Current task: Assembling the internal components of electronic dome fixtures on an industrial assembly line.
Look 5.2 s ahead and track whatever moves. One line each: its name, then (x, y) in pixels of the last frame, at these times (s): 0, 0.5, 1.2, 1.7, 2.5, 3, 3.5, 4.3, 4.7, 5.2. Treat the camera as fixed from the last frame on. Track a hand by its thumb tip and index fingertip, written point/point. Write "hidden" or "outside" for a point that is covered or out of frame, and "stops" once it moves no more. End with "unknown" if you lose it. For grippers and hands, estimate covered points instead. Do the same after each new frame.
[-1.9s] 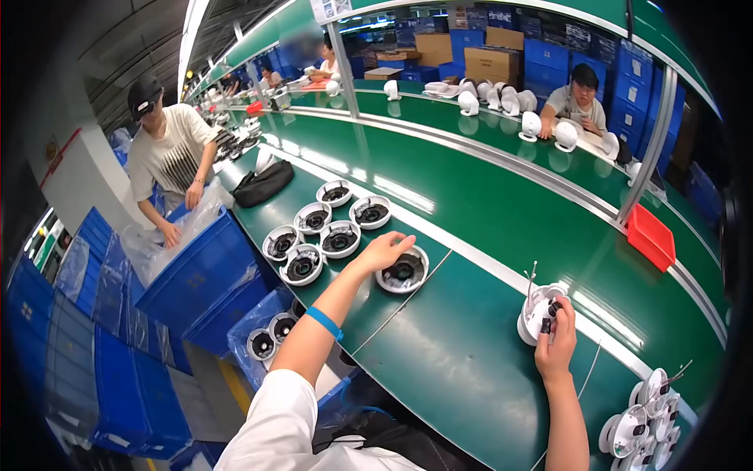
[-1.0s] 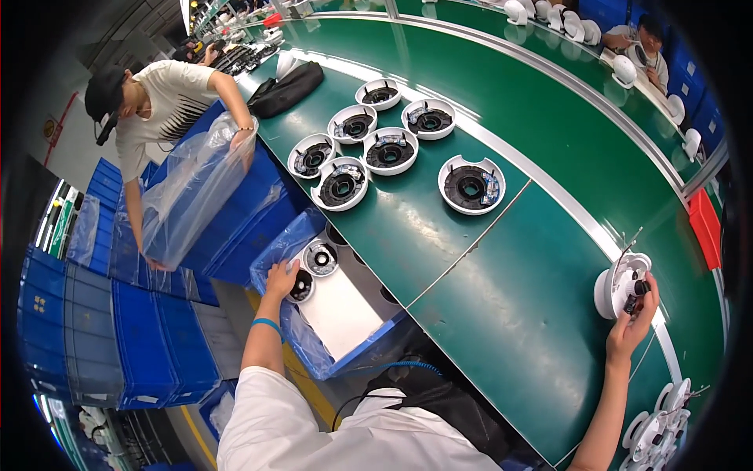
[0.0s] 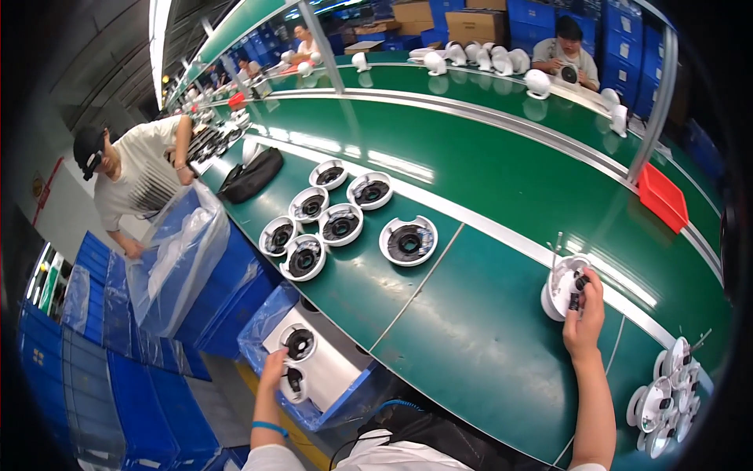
white dome cover with black insert: (299, 343) (402, 304) (372, 243) stops
white dome cover with black insert: (292, 383) (363, 348) (352, 298) (338, 282) stops
white dome cover with black insert: hidden hidden hidden hidden (350, 359) (515, 304) (540, 273) (537, 279) (548, 290) (548, 288)
white dome base with motor and wires: (566, 288) (578, 290) (569, 289) (556, 290) (602, 294) (612, 298) (603, 289) (595, 293) (587, 300) (582, 301)
left hand: (282, 348)/(290, 354) (389, 303)/(380, 317) (354, 271)/(338, 253) (291, 293)/(287, 288) (339, 363)/(346, 343) (514, 279)/(522, 278) (507, 232)/(549, 251) (513, 242)/(551, 259) (538, 267)/(556, 273) (544, 278)/(551, 262)
right hand: (577, 307)/(583, 279) (585, 308)/(591, 283) (575, 307)/(582, 281) (569, 305)/(573, 279) (608, 311)/(605, 284) (600, 315)/(592, 296) (583, 302)/(577, 294) (573, 310)/(571, 298) (553, 323)/(555, 309) (547, 328)/(549, 313)

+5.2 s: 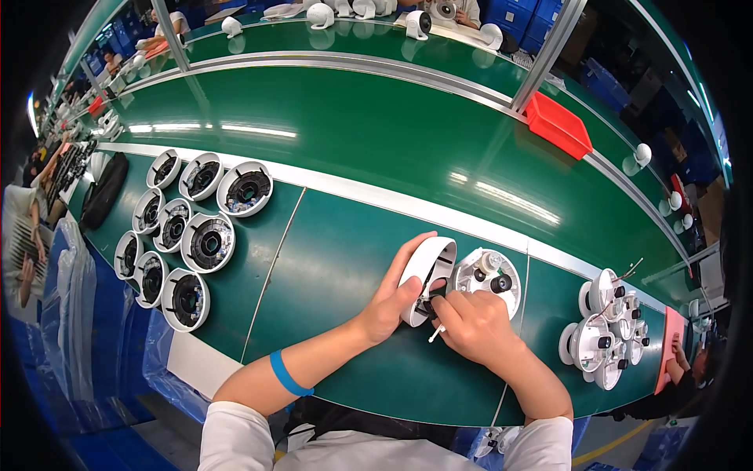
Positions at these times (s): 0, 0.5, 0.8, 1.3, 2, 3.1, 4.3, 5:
white dome cover with black insert: (245, 188) (245, 188) (245, 188) (245, 188) (245, 188) (245, 188) (245, 188) (374, 225)
white dome cover with black insert: (428, 279) (436, 287) (431, 282) (434, 284) (438, 284) (446, 284) (524, 148) (557, 167)
white dome base with motor and wires: (486, 280) (486, 284) (486, 284) (496, 289) (495, 289) (501, 286) (524, 187) (558, 200)
left hand: (415, 275)/(431, 233) (436, 310)/(437, 240) (419, 283)/(431, 234) (420, 279)/(432, 231) (441, 308)/(437, 236) (446, 279)/(447, 237) (325, 206)/(292, 170) (398, 224)/(390, 188)
right hand: (441, 321)/(439, 305) (445, 318)/(441, 309) (447, 315)/(439, 301) (440, 326)/(439, 310) (440, 324)/(438, 314) (450, 320)/(448, 310) (516, 163)/(515, 148) (610, 349)/(621, 334)

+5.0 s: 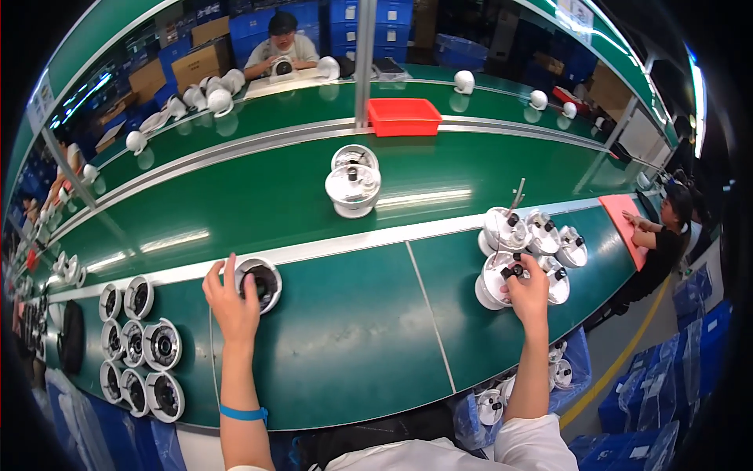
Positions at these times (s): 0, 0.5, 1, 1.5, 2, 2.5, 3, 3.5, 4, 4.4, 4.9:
white dome cover with black insert: (259, 285) (275, 303) (270, 293) (259, 301) (253, 302) (248, 303) (243, 305) (249, 305) stops
white dome base with motor and wires: (500, 281) (378, 272) (372, 262) (357, 277) (351, 279) (348, 282) (345, 281) (339, 282) stops
left hand: (251, 279)/(234, 258) (254, 285)/(251, 273) (246, 284)/(273, 276) (251, 299)/(267, 271) (253, 307)/(263, 270) (250, 310)/(261, 272) (267, 328)/(267, 273) (245, 308)/(266, 271) (252, 303)/(265, 271) (257, 310)/(268, 270) (281, 328)/(270, 274)
right hand: (509, 276)/(515, 256) (372, 275)/(351, 247) (329, 292)/(312, 288) (304, 319)/(296, 312) (306, 315)/(287, 303) (301, 325)/(292, 315) (301, 319)/(293, 314) (297, 320)/(282, 312) (300, 324)/(286, 316) (302, 331)/(286, 319) (303, 329)/(293, 322)

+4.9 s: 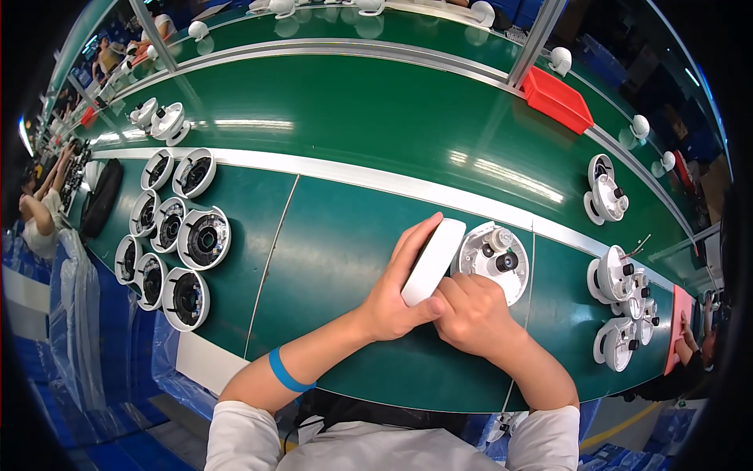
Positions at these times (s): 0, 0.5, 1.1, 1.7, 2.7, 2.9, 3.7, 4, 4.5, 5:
white dome cover with black insert: (433, 261) (414, 242) (440, 263) (450, 264) (397, 208) (438, 143) (594, 156) stops
white dome cover with black insert: (205, 239) (205, 239) (205, 239) (205, 239) (205, 239) (205, 239) (205, 239) (193, 245) (248, 256) (291, 282)
white dome base with motor and wires: (493, 261) (493, 254) (502, 254) (499, 266) (462, 256) (489, 188) (604, 195) stops
white dome base with motor and wires: (171, 122) (171, 122) (171, 122) (171, 122) (171, 122) (171, 122) (171, 122) (116, 127) (109, 183) (479, 309)
left hand: (443, 308)/(433, 217) (371, 208)/(416, 202) (421, 241)/(436, 211) (433, 255)/(441, 214) (362, 200)/(360, 181) (406, 226)/(400, 207) (185, 265)/(214, 257) (219, 278)/(183, 247) (229, 287)/(214, 267) (202, 322)/(174, 304)
right hand: (436, 302)/(432, 291) (467, 276)/(460, 254) (466, 273)/(458, 255) (443, 300)/(443, 289) (479, 248)/(471, 221) (492, 168)/(485, 153) (260, 141)/(253, 130) (201, 122)/(194, 98) (275, 137)/(268, 119) (502, 246)/(497, 223)

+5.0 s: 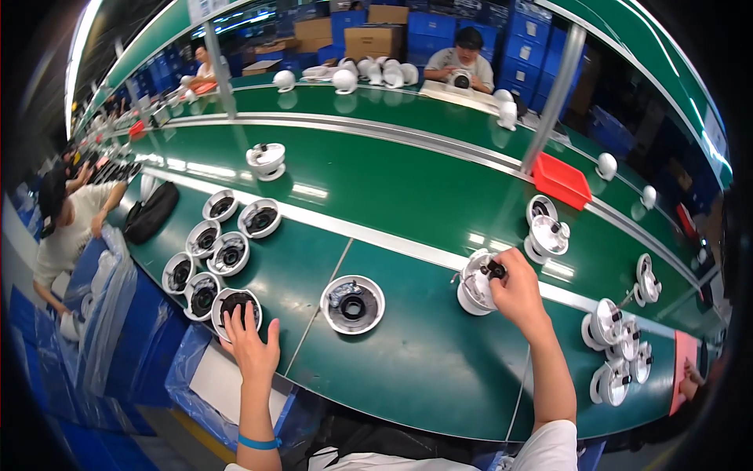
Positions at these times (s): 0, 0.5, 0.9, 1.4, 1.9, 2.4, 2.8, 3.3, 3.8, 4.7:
white dome cover with black insert: (352, 305) (362, 299) (401, 299) (414, 291) (430, 265) (433, 281) (435, 284) (439, 283) (432, 276) (443, 278)
white dome base with motor and wires: (480, 283) (512, 285) (510, 279) (504, 275) (493, 272) (481, 276) (479, 280) (477, 281) (477, 278) (484, 282)
left hand: (273, 324)/(249, 306) (353, 303)/(325, 272) (405, 285)/(379, 244) (414, 280)/(402, 257) (418, 268)/(429, 258) (422, 270)/(441, 265) (435, 289)/(438, 256) (444, 303)/(443, 258) (424, 273)/(436, 254) (446, 294)/(439, 255)
right hand: (498, 279)/(495, 265) (503, 300)/(500, 258) (489, 299)/(474, 271) (487, 292)/(477, 283) (469, 296)/(467, 288) (447, 312)/(447, 302) (446, 313)/(446, 303) (450, 312)/(444, 303) (453, 305)/(446, 292) (446, 314)/(444, 304)

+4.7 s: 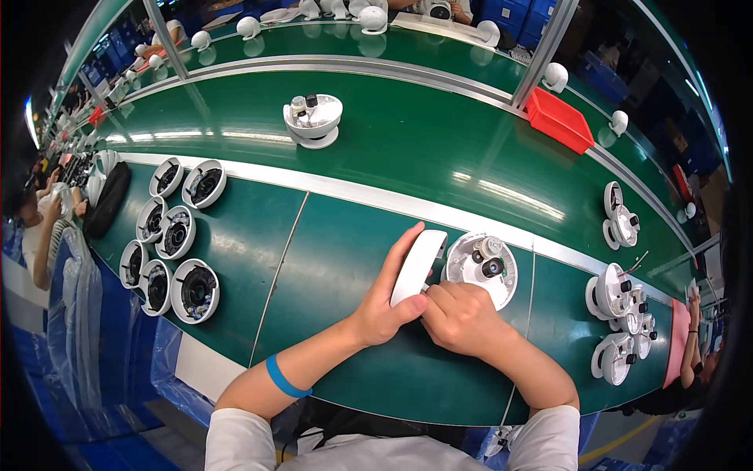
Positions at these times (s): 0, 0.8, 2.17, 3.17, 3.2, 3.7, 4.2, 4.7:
white dome cover with black insert: (418, 270) (421, 273) (475, 150) (537, 159) stops
white dome cover with black insert: (194, 291) (194, 291) (194, 291) (271, 294) (280, 296) (395, 233) (409, 241) (410, 248)
white dome base with motor and wires: (481, 268) (478, 269) (495, 193) (551, 197) stops
white dome base with motor and wires: (313, 120) (313, 120) (313, 120) (475, 227) (485, 242) (527, 270) (491, 246) (449, 249)
left hand: (423, 299)/(413, 223) (416, 259)/(423, 222) (315, 371)/(327, 325) (244, 308)/(232, 274) (255, 306)/(245, 273) (369, 217)/(395, 216) (370, 220)/(413, 221) (363, 230)/(405, 220)
right hand: (426, 310)/(423, 298) (431, 312)/(427, 301) (507, 181)/(505, 165) (483, 198)/(475, 172) (491, 210)/(485, 184) (488, 281)/(472, 242) (463, 269)/(455, 251) (430, 289)/(425, 274)

